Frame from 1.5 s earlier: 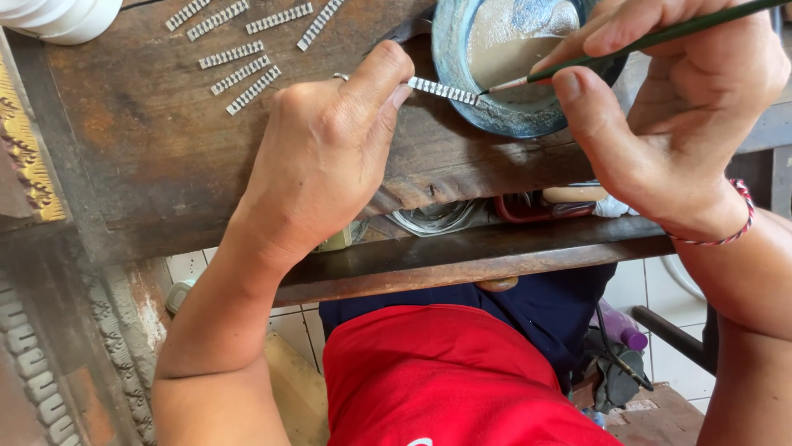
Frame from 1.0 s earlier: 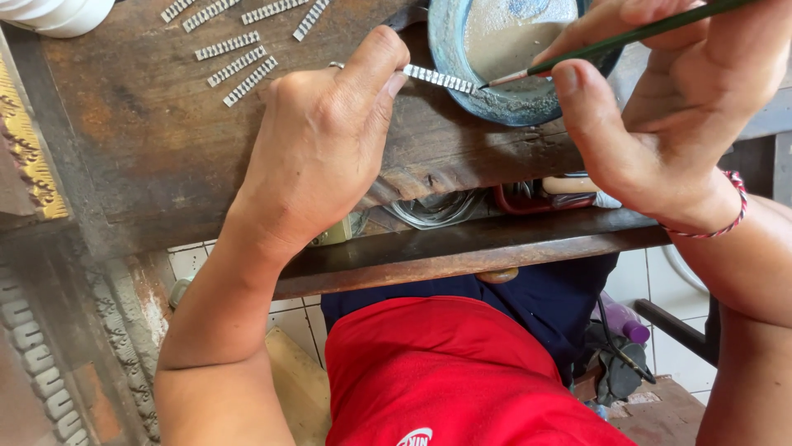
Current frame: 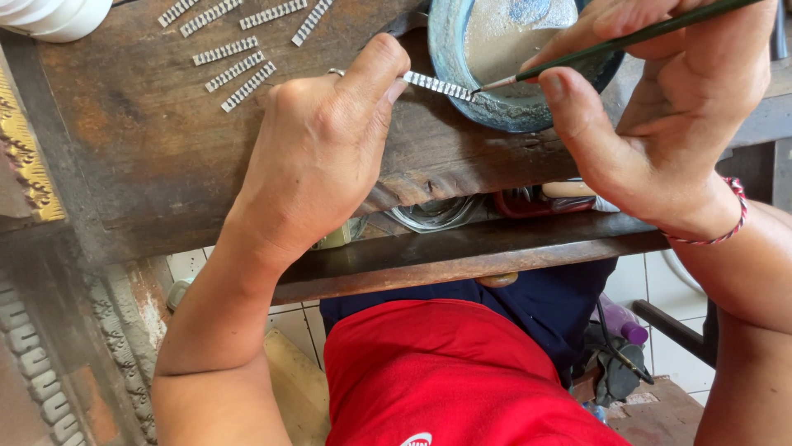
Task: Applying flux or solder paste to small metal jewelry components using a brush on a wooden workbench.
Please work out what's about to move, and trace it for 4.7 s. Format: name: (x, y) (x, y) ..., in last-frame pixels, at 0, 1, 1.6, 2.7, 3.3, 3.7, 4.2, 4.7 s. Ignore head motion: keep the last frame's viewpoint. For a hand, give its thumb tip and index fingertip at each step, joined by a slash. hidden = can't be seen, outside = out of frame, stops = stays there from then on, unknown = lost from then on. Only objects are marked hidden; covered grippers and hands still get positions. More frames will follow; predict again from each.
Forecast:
green-handled fine brush: (614, 45) (597, 47) (596, 50) (617, 49) (618, 48) (608, 46) (601, 44) (597, 43)
right hand: (548, 59)/(637, 7) (545, 57)/(624, 7) (548, 64)/(631, 15) (548, 66)/(649, 17) (563, 65)/(662, 7) (563, 60)/outside (560, 54)/outside (556, 51)/outside

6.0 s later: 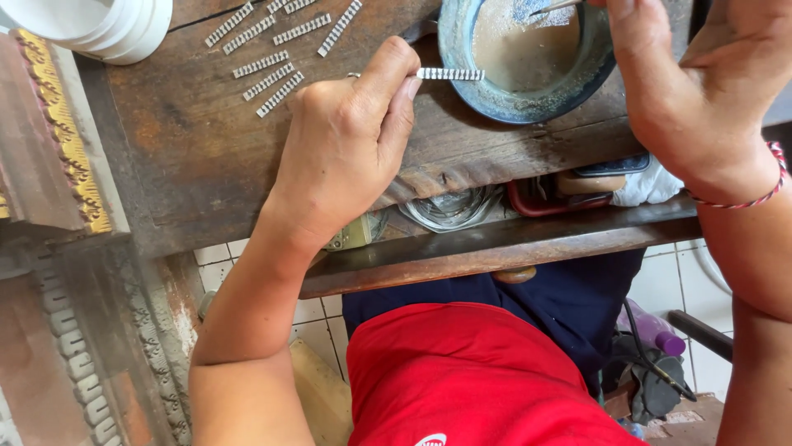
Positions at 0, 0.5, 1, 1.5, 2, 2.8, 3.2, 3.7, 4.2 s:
green-handled fine brush: hidden hidden outside (616, 31) (604, 40) (607, 38) (604, 40) (597, 42) (591, 43)
silver link strip: (450, 74) (453, 83) (452, 86) (456, 93) stops

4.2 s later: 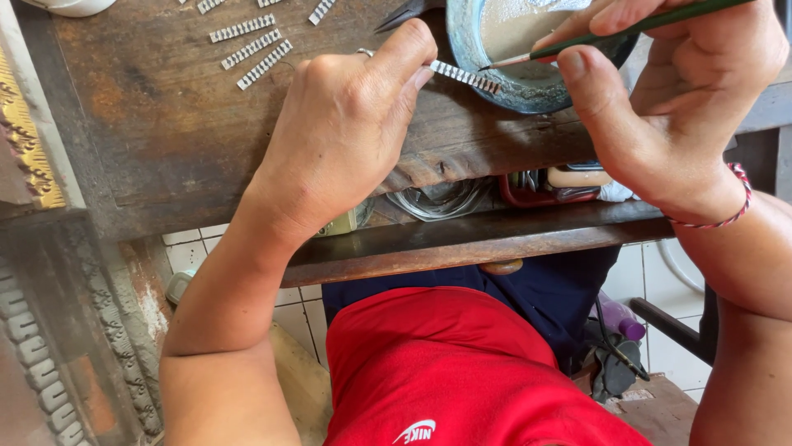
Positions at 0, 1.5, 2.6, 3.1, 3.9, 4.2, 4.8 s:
green-handled fine brush: (611, 32) (602, 39) (602, 39) (600, 39) (584, 31) (582, 29) (577, 31)
right hand: (566, 42)/(616, 20) (555, 44)/(588, 35) (556, 47)/(593, 33) (561, 46)/(606, 29) (574, 33)/outside (568, 31)/outside (564, 32)/outside

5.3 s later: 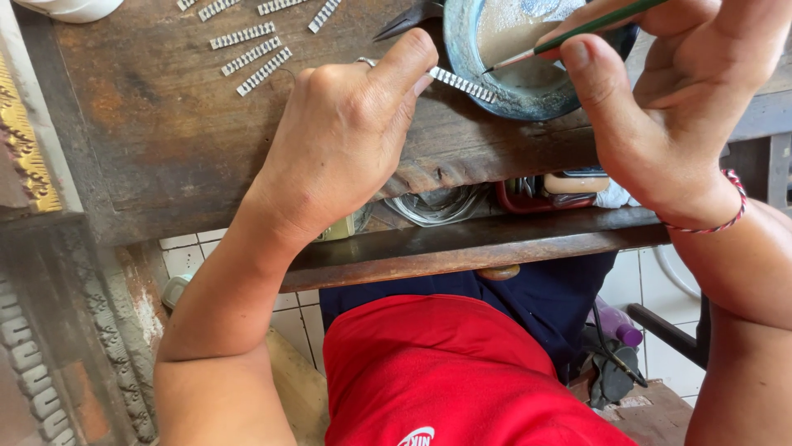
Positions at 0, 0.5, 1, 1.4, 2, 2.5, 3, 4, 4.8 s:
green-handled fine brush: (574, 33) (589, 35) (585, 37) (583, 37) (594, 8) outside outside (635, 32) (650, 26)
right hand: (574, 30)/outside (563, 44)/outside (556, 42)/outside (555, 42)/outside unknown

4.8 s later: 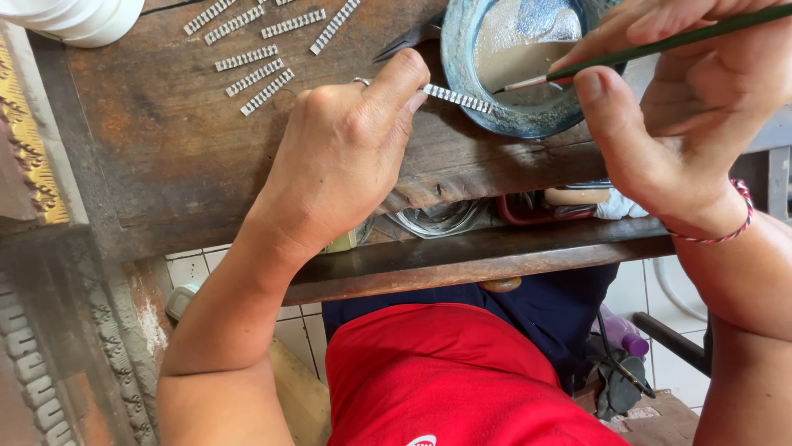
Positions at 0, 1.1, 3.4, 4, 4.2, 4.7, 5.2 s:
green-handled fine brush: (641, 51) (636, 55) (595, 27) (655, 11) outside outside (654, 41)
silver link strip: (457, 98) (457, 99) (455, 86) (461, 68) (456, 67) stops
left hand: (408, 93)/(413, 95) (407, 92)/(412, 94) (415, 86)/(417, 87) (413, 63)/(422, 64) (407, 65)/(418, 63) (408, 71)/(417, 72) (410, 66)/(413, 71)
right hand: (590, 61)/(661, 35) (556, 77)/(616, 49) (643, 31)/outside (636, 21)/outside outside/(636, 2) outside (584, 50)/(658, 24)

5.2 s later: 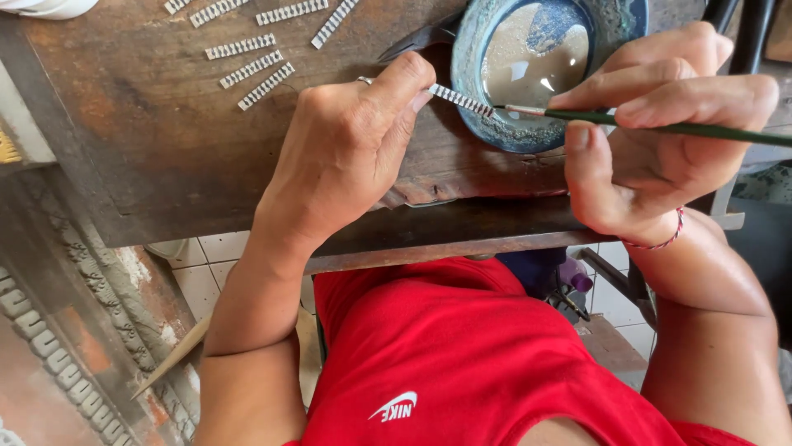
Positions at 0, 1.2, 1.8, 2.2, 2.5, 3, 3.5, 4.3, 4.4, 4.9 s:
green-handled fine brush: (643, 123) (629, 107) (632, 110) (632, 115) (632, 116) (631, 110) (648, 88) (661, 53) (667, 54) (635, 123)
silver link strip: (462, 100) (461, 101) (461, 100) (460, 100) (461, 99) (462, 100) (466, 101) (469, 114) stops
left hand: (420, 91)/(422, 95) (418, 91)/(420, 96) (420, 92)/(422, 95) (422, 92)/(422, 95) (422, 94)/(422, 95) (421, 95)/(421, 95) (422, 96)/(425, 97) (428, 110)/(433, 105) stops
right hand: (585, 111)/(650, 111) (559, 99)/(628, 94) (561, 100)/(629, 95) (556, 107)/(623, 103) (556, 109)/(624, 101) (559, 101)/(626, 95) (605, 79)/(673, 66) (630, 52)/(667, 47) (642, 56)/(684, 54) (561, 117)/(595, 117)

